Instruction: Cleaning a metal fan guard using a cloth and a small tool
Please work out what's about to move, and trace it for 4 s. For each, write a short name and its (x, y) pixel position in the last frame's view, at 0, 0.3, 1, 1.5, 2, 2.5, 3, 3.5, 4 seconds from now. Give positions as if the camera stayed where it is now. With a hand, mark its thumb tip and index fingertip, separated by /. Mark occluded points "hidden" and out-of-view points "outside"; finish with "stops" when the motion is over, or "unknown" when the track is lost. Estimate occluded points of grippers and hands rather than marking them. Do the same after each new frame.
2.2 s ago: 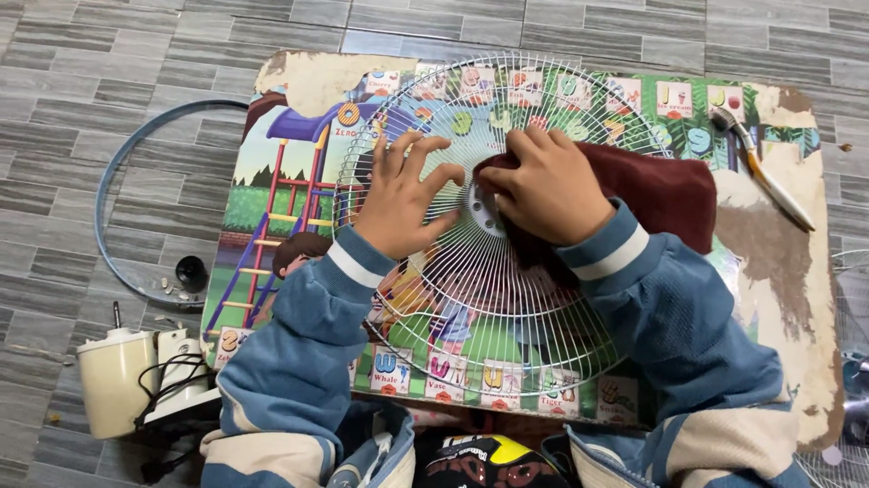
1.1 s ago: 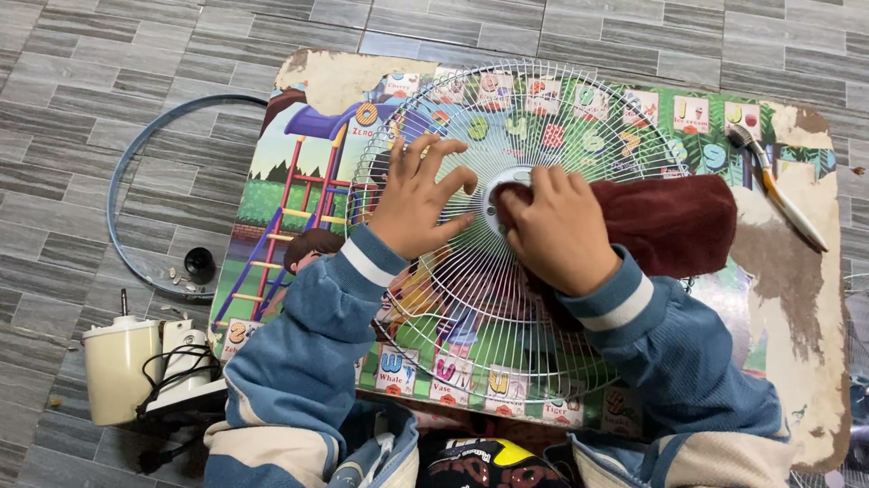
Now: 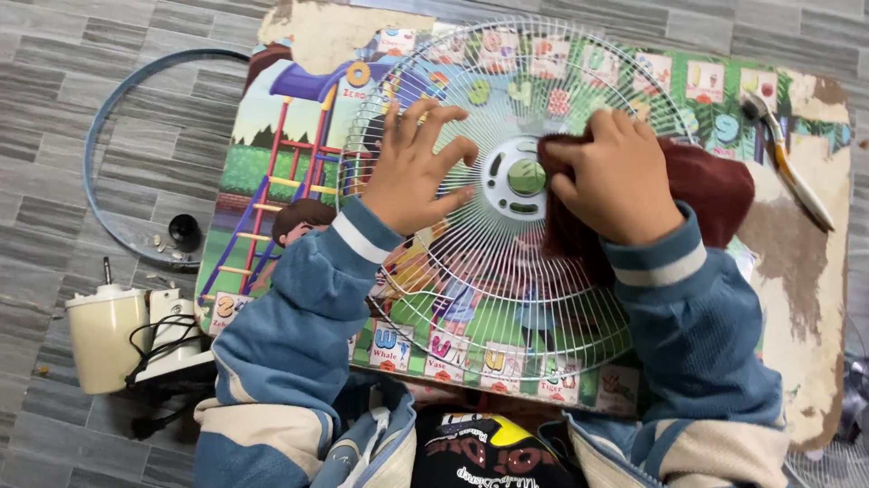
maroon cloth: (672, 192) (660, 202) (679, 216) (665, 244) (666, 235) (651, 233) (658, 263) (632, 278) (601, 301)
left hand: (474, 191)/(467, 164) (472, 188)/(462, 162) (473, 184)/(465, 159) (481, 184)/(461, 160) (473, 188)/(461, 158) (475, 186)/(467, 156) (480, 185)/(483, 153) (476, 182)/(489, 142) (478, 187)/(492, 143)
right hand: (557, 178)/(551, 152) (547, 189)/(544, 157) (567, 191)/(564, 156) (544, 231)/(550, 209) (534, 217)/(544, 174) (559, 181)/(570, 132) (534, 323)/(510, 293) (517, 297)/(492, 276) (463, 331)/(449, 297)

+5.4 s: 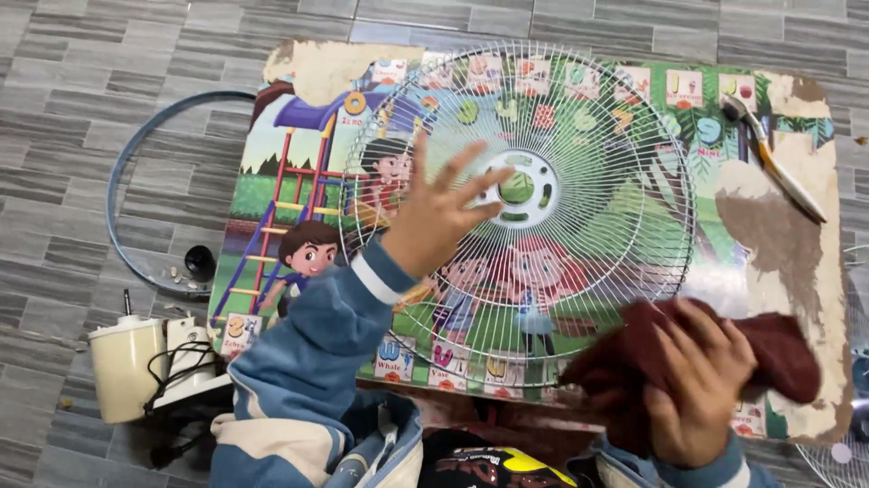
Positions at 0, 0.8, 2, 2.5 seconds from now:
maroon cloth: (672, 363) (653, 280) (681, 302) (674, 236)
left hand: (476, 209)/(501, 206) (481, 224)/(521, 186) (494, 220)/(510, 199) (504, 237)/(512, 212)
right hand: (636, 385)/(642, 323) (515, 317)/(514, 250) (645, 353)/(610, 315) (749, 227)/(792, 134)

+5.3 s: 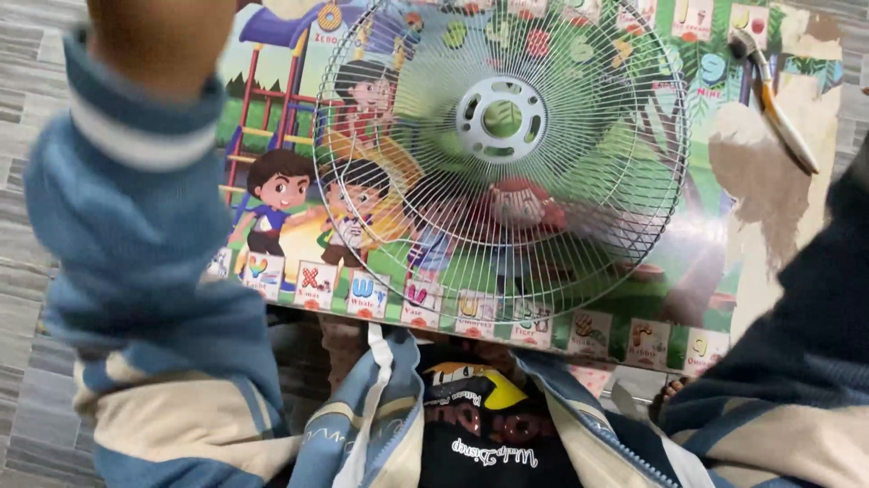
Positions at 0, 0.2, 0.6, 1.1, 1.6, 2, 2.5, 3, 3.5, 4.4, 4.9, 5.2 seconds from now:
white wire fan guard: (501, 133) (501, 133) (501, 133) (501, 133) (475, 136) (487, 124) (488, 129) (483, 131) (488, 140) (488, 130) (489, 136) (489, 138)
maroon cloth: hidden (556, 75) (494, 174) (490, 166) (491, 150) (496, 145) stops
left hand: (358, 288)/(353, 302) (344, 109)/(357, 91) (364, 339)/(370, 309) (392, 83)/(398, 36) outside outside/(372, 8) (371, 2)/outside (369, 3)/outside outside (367, 3)/outside stops

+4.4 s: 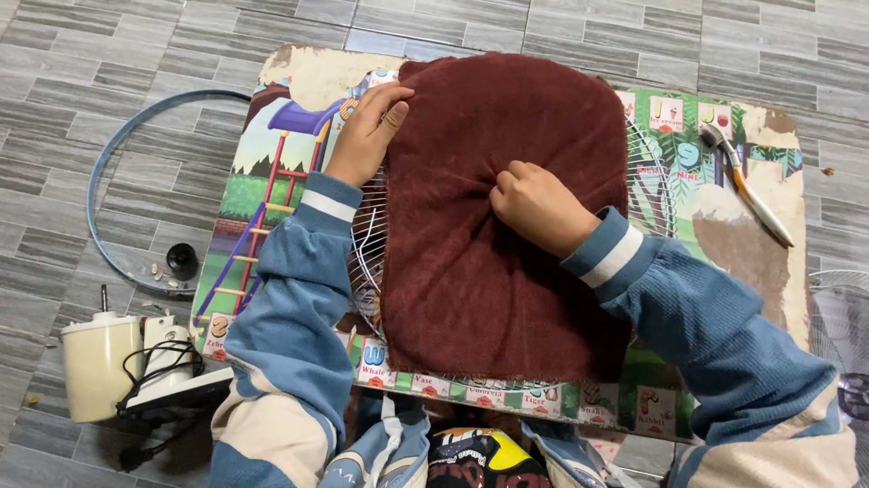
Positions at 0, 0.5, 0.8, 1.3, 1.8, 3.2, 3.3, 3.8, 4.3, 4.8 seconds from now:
maroon cloth: (502, 217) (506, 219) (506, 221) (573, 171) (687, 288) (654, 252) (658, 249) (705, 300) (683, 300) (649, 227)
left hand: (403, 105)/(412, 95) (400, 106)/(411, 97) (400, 106)/(412, 99) (395, 99)/(392, 73) (403, 99)/(399, 74) (481, 261)/(516, 215) (481, 263)/(516, 217) (487, 268)/(514, 227) (506, 278)/(523, 238) (504, 282)/(519, 242)
right hand: (505, 195)/(507, 197) (515, 186)/(514, 181) (524, 189)/(514, 182) (651, 107)/(652, 97) (668, 182)/(660, 157) (546, 235)/(522, 200) (545, 239)/(523, 209) (629, 259)/(607, 234) (685, 243)/(672, 208) (552, 230)/(525, 196)

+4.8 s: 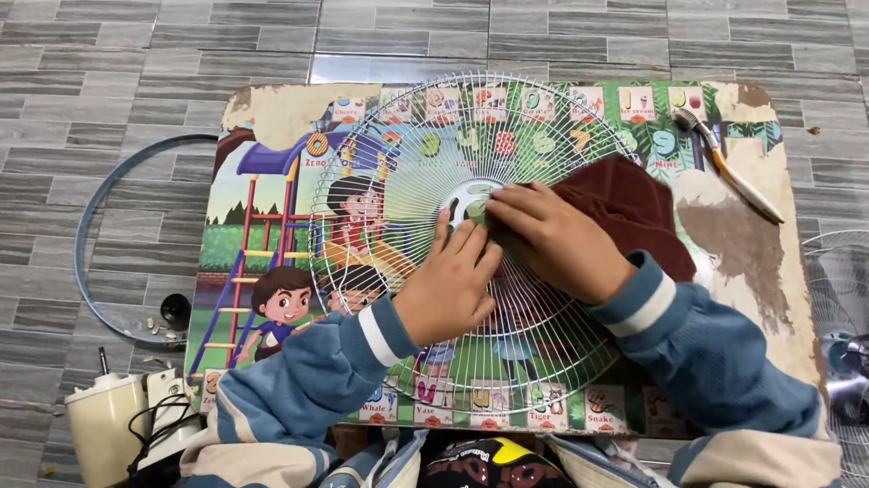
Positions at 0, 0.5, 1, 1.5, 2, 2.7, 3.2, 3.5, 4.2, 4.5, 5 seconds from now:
white wire fan guard: (478, 230) (481, 231) (476, 224) (478, 222) (477, 226) (477, 244) (505, 265) (495, 268) (493, 270) stops
maroon cloth: (618, 217) (665, 285) (615, 213) (655, 235) (624, 192) (657, 212) (632, 253) (663, 304) (637, 247) (659, 246) (667, 222)
left hand: (482, 293)/(491, 250) (483, 292)/(491, 250) (484, 292)/(489, 249) (490, 284)/(497, 239) (490, 287)/(496, 247) (482, 288)/(490, 264) (498, 306)/(509, 262) (528, 305)/(507, 272) (524, 308)/(497, 268) (524, 302)/(496, 260) (524, 294)/(502, 260)
right hand: (522, 233)/(489, 204) (655, 204)/(641, 174) (520, 237)/(489, 215) (637, 161)/(628, 127) (522, 195)/(492, 174) (658, 193)/(655, 166) (529, 268)/(519, 218) (654, 235)/(653, 197) (581, 230)/(558, 193) (641, 211)/(626, 174) (595, 195)/(562, 166)

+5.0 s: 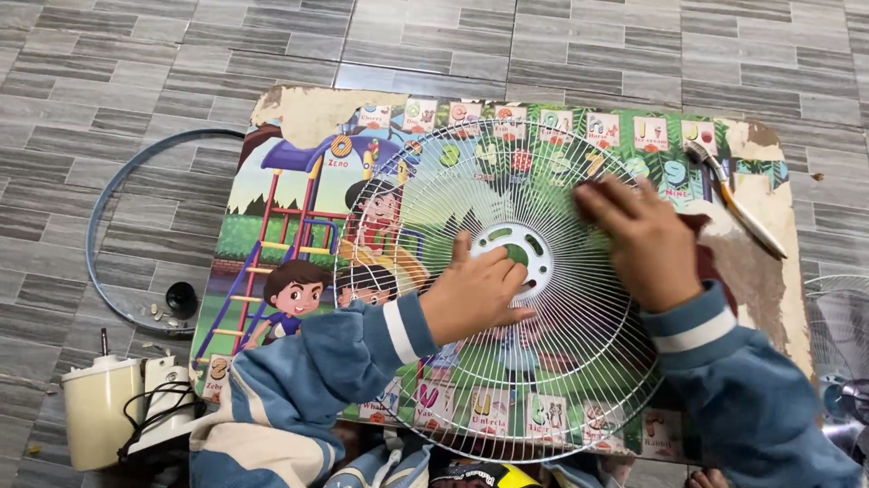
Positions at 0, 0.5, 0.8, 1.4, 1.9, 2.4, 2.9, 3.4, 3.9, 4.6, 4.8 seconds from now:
white wire fan guard: (502, 278) (510, 277) (515, 274) (513, 267) (521, 269) (512, 268) (516, 276) (506, 266) (467, 253) (492, 246) (500, 251)
maroon cloth: (679, 251) (671, 271) (708, 239) (661, 239) (659, 165) (642, 222) (646, 153) (696, 176) (677, 309) (683, 270) (681, 276)
left hand: (535, 309)/(516, 274) (544, 309)/(524, 277) (547, 312)/(523, 277) (536, 317)/(520, 278) (547, 310)/(525, 277) (538, 312)/(516, 278) (546, 317)/(525, 283) (479, 316)/(507, 267) (455, 269)/(463, 251) (510, 353)/(507, 247) (513, 358)/(510, 247)
right hand: (610, 220)/(581, 190) (566, 240)/(554, 208) (607, 193)/(582, 183) (530, 246)/(522, 227) (625, 135)/(617, 129) (537, 249)/(515, 225) (596, 125)/(585, 114) (615, 175)/(648, 176) (635, 288)/(658, 290) (602, 244)/(615, 199) (597, 252)/(590, 213)

